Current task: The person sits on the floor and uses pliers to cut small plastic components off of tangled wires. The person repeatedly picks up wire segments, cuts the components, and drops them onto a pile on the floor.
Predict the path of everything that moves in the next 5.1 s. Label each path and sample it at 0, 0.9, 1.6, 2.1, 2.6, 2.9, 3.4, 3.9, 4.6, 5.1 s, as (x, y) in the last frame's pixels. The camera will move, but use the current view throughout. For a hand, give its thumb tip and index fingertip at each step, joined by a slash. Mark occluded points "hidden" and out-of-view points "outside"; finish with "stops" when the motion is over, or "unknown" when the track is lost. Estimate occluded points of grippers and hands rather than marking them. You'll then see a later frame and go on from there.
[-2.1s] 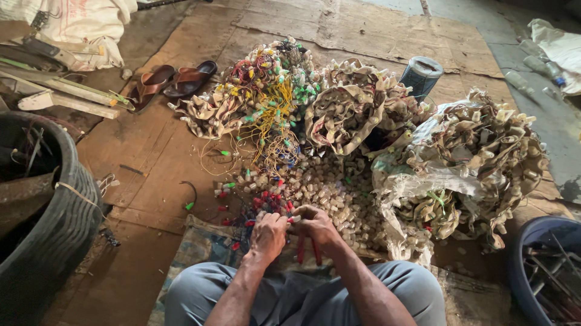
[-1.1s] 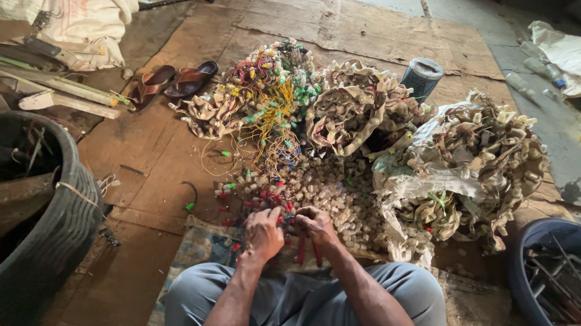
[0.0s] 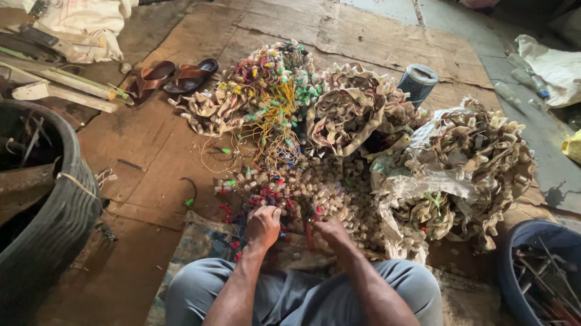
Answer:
red-handled pliers: (309, 220) (371, 171) (297, 232) (296, 232) (296, 229) (314, 216) (327, 212) (321, 203) (325, 205) (300, 231)
left hand: (279, 210)/(277, 212) (279, 209)/(276, 210) (273, 205)/(271, 203) (274, 208)/(271, 209) (274, 209)/(272, 209) (278, 210)/(273, 205) (308, 185)/(306, 187) (302, 212)/(302, 208) (297, 216)/(297, 214) (269, 199)/(270, 199)
right hand: (312, 223)/(311, 222) (364, 195)/(361, 184) (314, 255)/(308, 248) (314, 255)/(306, 247) (296, 244)/(298, 246) (312, 227)/(315, 239) (321, 216)/(318, 222) (311, 210)/(309, 215) (315, 219)/(315, 222) (306, 253)/(305, 244)

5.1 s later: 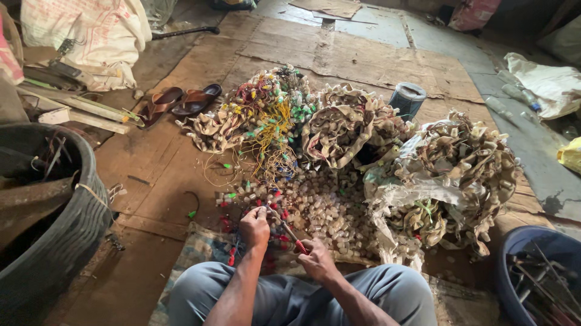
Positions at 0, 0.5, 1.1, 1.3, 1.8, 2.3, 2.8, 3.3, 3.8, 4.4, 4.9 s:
red-handled pliers: (292, 236) (290, 239) (290, 238) (291, 238) (293, 231) (307, 214) (306, 221) (305, 219) (306, 217) (303, 215) (297, 218)
tangled dark blue wire with red bulbs: (250, 224) (248, 224) (248, 224) (249, 224) (248, 226) (259, 219) (249, 228) (249, 230) (246, 233) (244, 232) (264, 223)
left hand: (263, 208)/(265, 208) (262, 209)/(268, 211) (264, 210)/(268, 213) (267, 211)/(268, 214) (267, 209)/(271, 210) (241, 192)/(241, 192) (285, 197)/(280, 197) (283, 206)/(281, 206) (279, 204)/(273, 205) (276, 209)/(277, 211) (280, 200)/(275, 191)
right hand: (299, 258)/(298, 250) (299, 257)/(297, 249) (299, 258)/(297, 250) (298, 257)/(296, 250) (290, 245)/(291, 253) (305, 229)/(303, 228) (301, 229)/(298, 233) (301, 226)/(298, 229) (300, 226)/(299, 227) (300, 225)/(298, 228) (295, 227)/(294, 227)

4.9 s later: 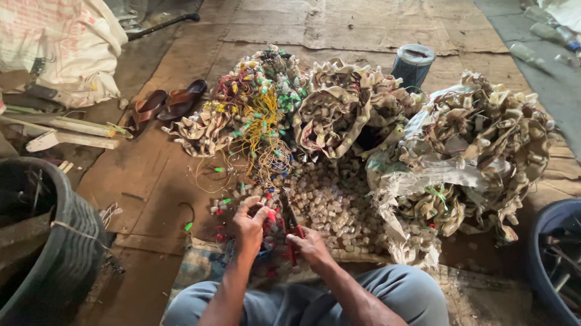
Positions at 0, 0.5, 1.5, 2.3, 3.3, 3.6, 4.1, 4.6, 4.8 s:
red-handled pliers: (290, 224) (297, 223) (312, 215) (284, 252) (281, 250) (287, 241) stops
tangled dark blue wire with red bulbs: (252, 235) (242, 235) (244, 235) (239, 239) stops
left hand: (267, 208)/(262, 199) (281, 228)/(274, 213) (287, 229)/(289, 230) (246, 204)/(238, 207) (252, 203)/(244, 204) (267, 213)/(269, 212) (263, 213)/(262, 214) stops
right hand: (289, 234)/(288, 234) (286, 239)/(290, 231) (302, 228)/(307, 220) (288, 278)/(288, 262) (287, 271)/(286, 257) (290, 262)/(292, 251) (296, 265)/(292, 247) (298, 265)/(293, 260) (298, 261)/(295, 253)

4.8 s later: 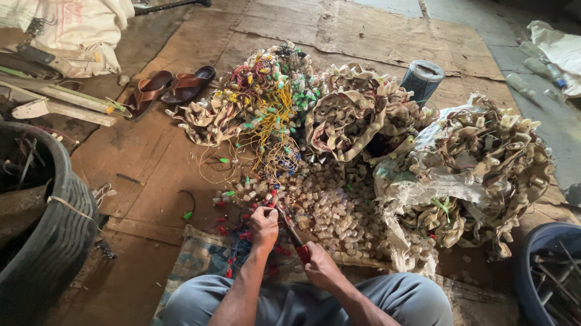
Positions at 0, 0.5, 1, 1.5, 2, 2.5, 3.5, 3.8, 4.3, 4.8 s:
red-handled pliers: (296, 240) (297, 237) (313, 224) (315, 241) (310, 261) stops
tangled dark blue wire with red bulbs: (247, 232) (248, 232) (261, 236) (256, 233) (266, 236) (253, 237) stops
left hand: (275, 210)/(273, 211) (276, 210)/(275, 211) (275, 204)/(276, 204) (282, 222)/(284, 214) (268, 208)/(270, 201) (283, 235)/(289, 231) (285, 224)/(287, 224) (287, 222)/(288, 221) (282, 230)/(287, 213) (291, 225)/(289, 222)
right hand: (309, 260)/(306, 252) (304, 258)/(306, 249) (310, 237)/(309, 241) (310, 246)/(313, 255) (303, 239)/(311, 227) (299, 233)/(292, 229) (304, 221)/(299, 217) (304, 219)/(303, 210) (293, 226)/(291, 222) (295, 220)/(293, 219)

